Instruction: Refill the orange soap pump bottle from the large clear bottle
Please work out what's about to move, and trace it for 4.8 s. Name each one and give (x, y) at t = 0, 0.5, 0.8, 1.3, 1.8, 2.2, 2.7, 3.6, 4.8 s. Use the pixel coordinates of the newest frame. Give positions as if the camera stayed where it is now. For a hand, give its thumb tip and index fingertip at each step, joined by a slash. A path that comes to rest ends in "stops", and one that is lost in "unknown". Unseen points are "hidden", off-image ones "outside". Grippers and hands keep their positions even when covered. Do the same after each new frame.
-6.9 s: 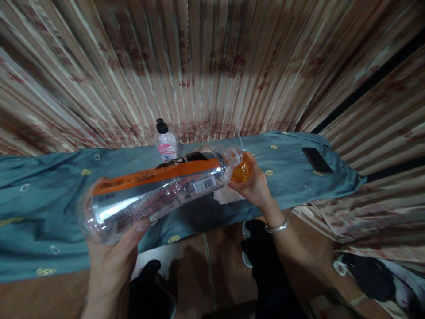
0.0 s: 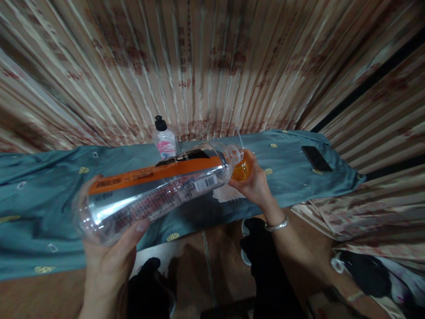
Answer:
large clear bottle with orange label: hidden (158, 191) (162, 189) (168, 186) (175, 183) (180, 182) (181, 182) (175, 178) (171, 181)

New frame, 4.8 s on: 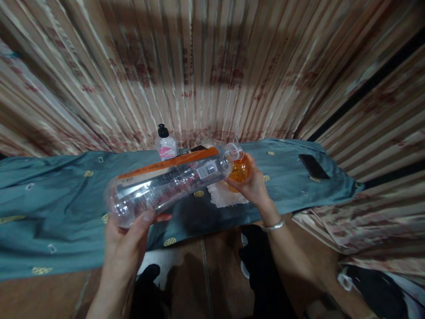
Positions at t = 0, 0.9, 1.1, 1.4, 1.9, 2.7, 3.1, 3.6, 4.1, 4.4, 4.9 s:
left hand: (157, 206)/(143, 186) (159, 211)/(122, 171) (159, 210)/(127, 172) (161, 210)/(128, 172) (164, 209)/(126, 168) (164, 210)/(127, 170) (162, 211)/(124, 171) (164, 212)/(123, 172) (163, 212)/(126, 174) (163, 212)/(126, 173) (164, 214)/(122, 172)

